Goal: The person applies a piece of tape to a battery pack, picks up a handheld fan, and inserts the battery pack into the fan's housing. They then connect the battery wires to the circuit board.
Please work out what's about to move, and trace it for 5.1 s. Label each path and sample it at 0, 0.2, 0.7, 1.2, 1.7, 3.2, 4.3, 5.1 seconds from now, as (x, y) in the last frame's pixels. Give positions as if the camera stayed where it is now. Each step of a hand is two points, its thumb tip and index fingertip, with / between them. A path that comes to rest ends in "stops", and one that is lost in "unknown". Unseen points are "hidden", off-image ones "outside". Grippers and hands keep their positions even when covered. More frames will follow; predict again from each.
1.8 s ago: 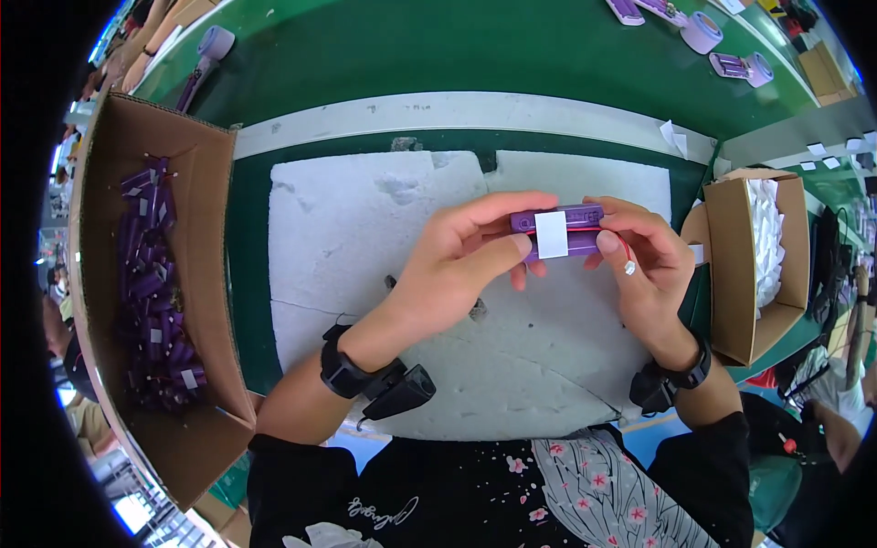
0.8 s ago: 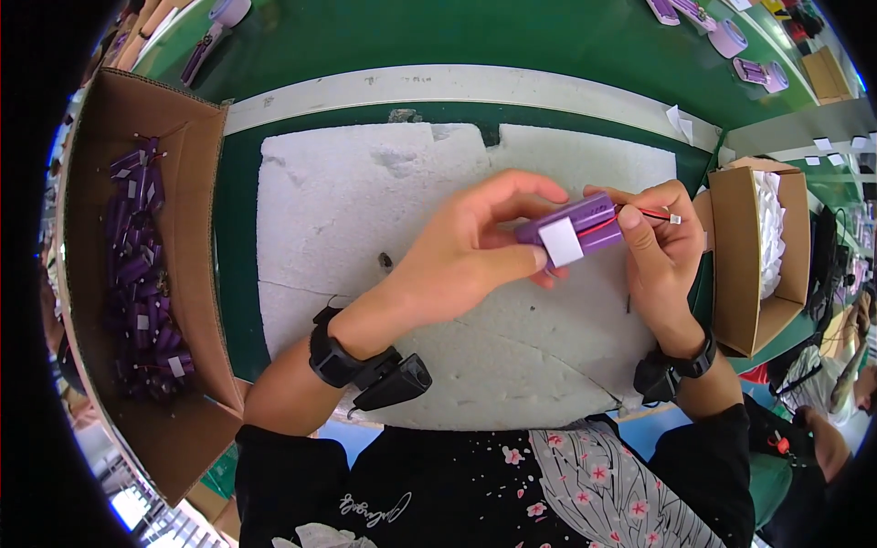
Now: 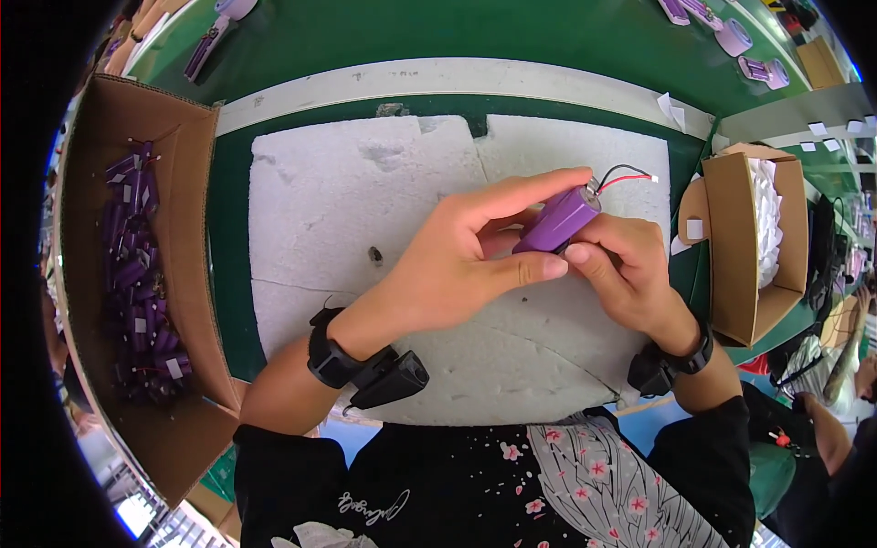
purple battery pack with wires: (559, 222) (559, 223) (563, 229) (566, 228) (566, 225) (509, 157) (552, 153) (568, 165)
left hand: (563, 275)/(578, 172) (561, 275)/(578, 177) (560, 284)/(594, 199) (565, 285)/(589, 186) (567, 284)/(586, 183) (498, 194)/(514, 112) (548, 192)/(567, 117) (560, 207)/(579, 135)
right hand: (563, 252)/(567, 248) (563, 254)/(564, 245) (578, 262)/(571, 259) (579, 254)/(573, 256) (574, 254)/(570, 253) (701, 225)/(704, 199) (809, 200)/(810, 177) (673, 110)/(682, 105)

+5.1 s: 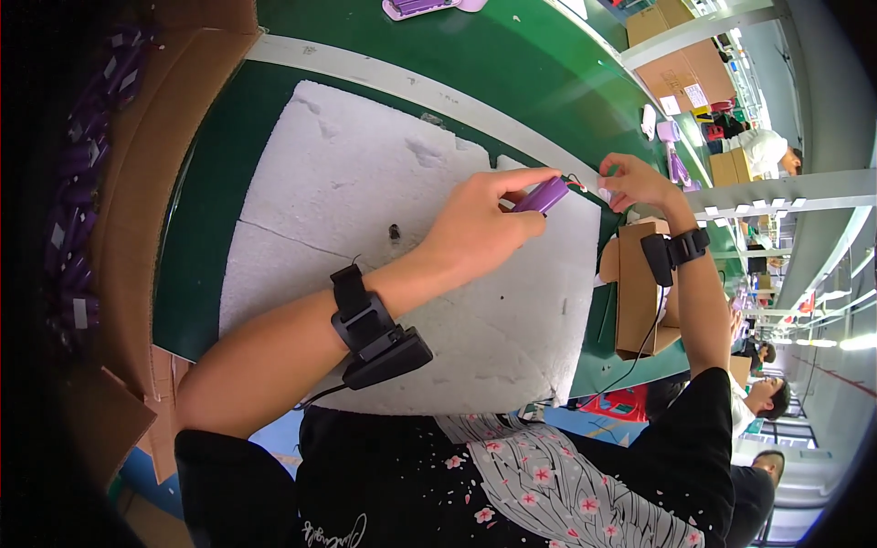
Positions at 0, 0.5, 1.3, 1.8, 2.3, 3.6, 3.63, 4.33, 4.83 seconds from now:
purple battery pack with wires: (540, 199) (538, 204) (537, 201) (537, 215) (536, 229) (534, 245) (534, 244) (527, 231) (528, 231)
crumpled white paper scrap: (607, 189) (606, 193) (677, 201) hidden hidden hidden hidden hidden hidden
left hand: (530, 226)/(550, 180) (528, 231)/(548, 186) (528, 227)/(543, 185) (536, 208)/(545, 191) (537, 211)/(539, 216) (514, 241)/(540, 225) (514, 240)/(540, 224) (510, 222)/(533, 204) (511, 220)/(535, 203)
right hand: (598, 181)/(603, 179) (610, 200)/(605, 185) (677, 199)/(675, 201) (596, 278)/(603, 233) (574, 243)/(589, 213) (566, 265)/(571, 257) (565, 264)/(571, 255) (552, 281)/(560, 238) (552, 277)/(561, 234)

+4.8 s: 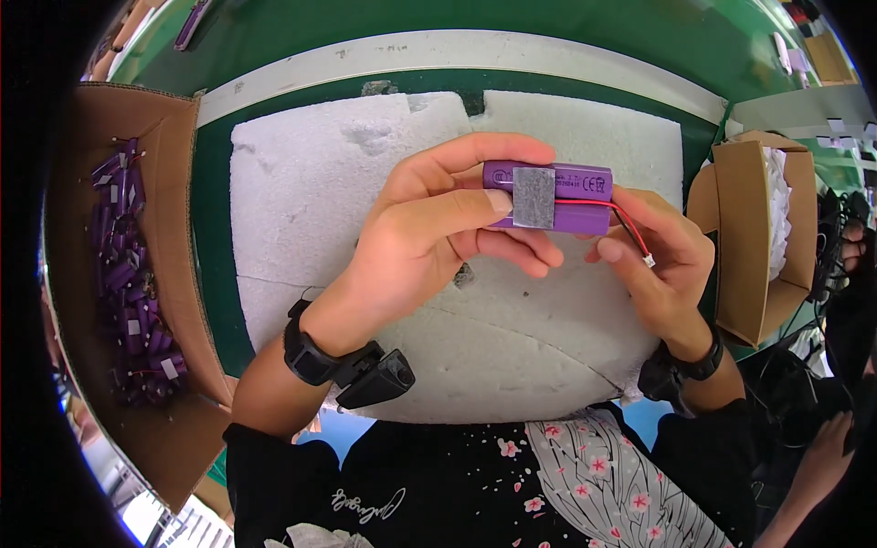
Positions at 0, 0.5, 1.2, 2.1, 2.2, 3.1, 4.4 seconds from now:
purple battery pack with wires: (547, 197) (548, 193) (536, 199) (500, 200) (515, 196) (540, 197) (544, 205)
left hand: (497, 198)/(547, 155) (500, 189)/(542, 150) (496, 213)/(541, 169) (467, 211)/(501, 163) (479, 209)/(512, 160) (501, 212)/(545, 163) (510, 221)/(554, 174)
right hand: (603, 252)/(607, 189) (607, 239)/(605, 193) (610, 217)/(597, 196) (568, 207)/(561, 192) (581, 209)/(576, 191) (613, 212)/(623, 189) (614, 223)/(637, 189)

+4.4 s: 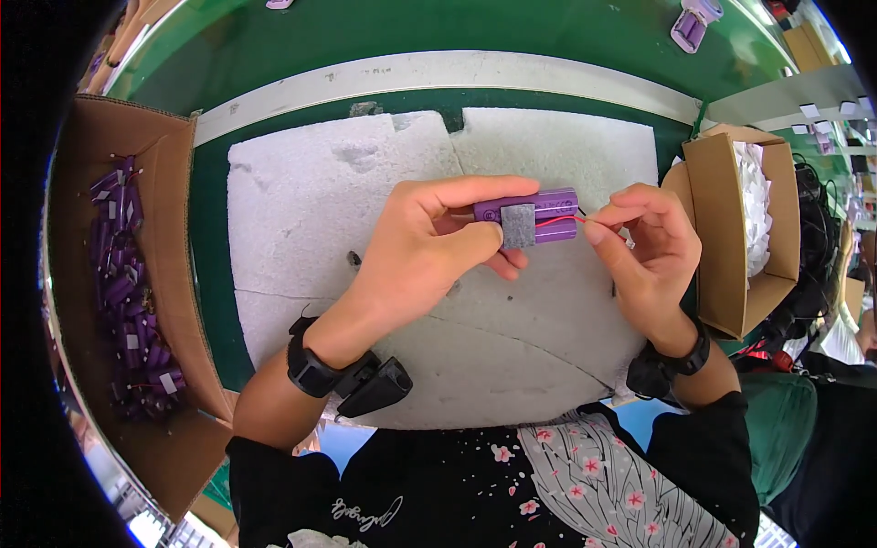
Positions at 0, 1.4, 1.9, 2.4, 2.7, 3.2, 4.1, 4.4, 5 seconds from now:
right hand: (593, 233)/(613, 198) (585, 242)/(602, 216) (581, 242)/(593, 221) (598, 231)/(605, 211) (589, 232)/(602, 214) (589, 237)/(601, 221) (598, 234)/(606, 223) (596, 232)/(604, 219) (591, 236)/(597, 222)

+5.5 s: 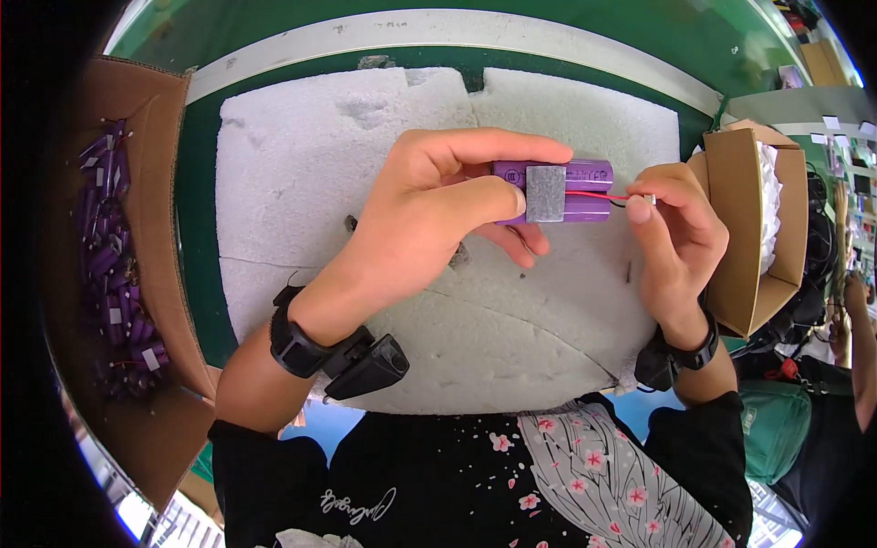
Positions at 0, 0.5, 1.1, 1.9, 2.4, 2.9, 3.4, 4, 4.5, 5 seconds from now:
purple battery pack with wires: (552, 190) (557, 197) (562, 199) (554, 191) (562, 197) (566, 202) (565, 199) (562, 198) (562, 200) (570, 199)
left hand: (511, 195)/(559, 157) (514, 195)/(564, 165) (521, 202)/(570, 169) (512, 194)/(559, 151) (523, 202)/(566, 161) (531, 208)/(572, 165) (531, 204)/(571, 162) (530, 207)/(570, 165) (532, 206)/(571, 165) (544, 205)/(579, 161)
right hand: (625, 210)/(631, 193) (625, 215)/(631, 198) (635, 207)/(630, 198) (631, 210)/(634, 201) (630, 215)/(632, 204) (624, 213)/(622, 201) (635, 212)/(630, 204) (623, 201)/(621, 201) (620, 204)/(614, 206) (634, 200)/(626, 196)

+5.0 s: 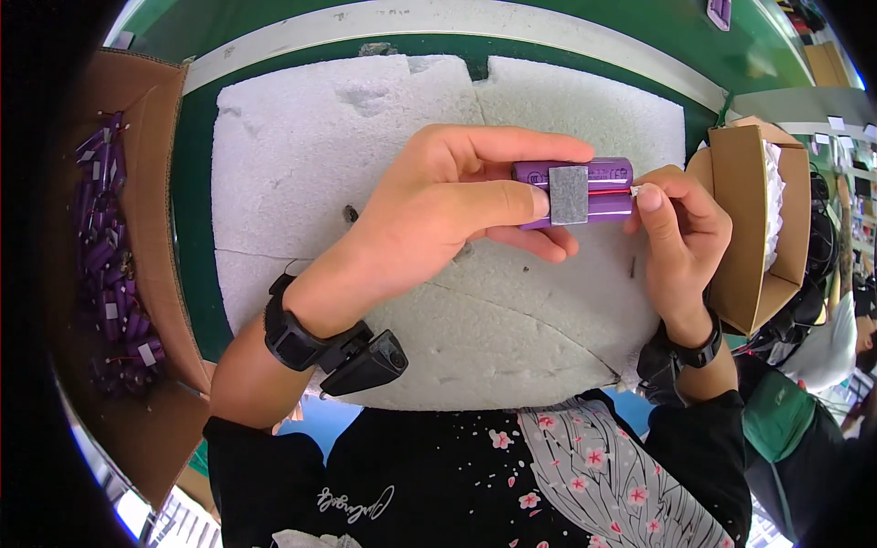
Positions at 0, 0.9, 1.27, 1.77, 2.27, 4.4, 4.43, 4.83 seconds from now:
left hand: (547, 198)/(582, 154) (553, 202)/(588, 155) (534, 194)/(581, 154) (531, 195)/(581, 158) (529, 189)/(578, 152) (522, 180)/(567, 139) (523, 180)/(568, 139) (526, 187)/(572, 149)
right hand: (638, 194)/(630, 191) (646, 191)/(636, 175) (629, 211)/(634, 186) (634, 207)/(641, 188) (669, 191)/(661, 173) (640, 192)/(637, 182) (640, 192)/(637, 182) (622, 201)/(625, 189)

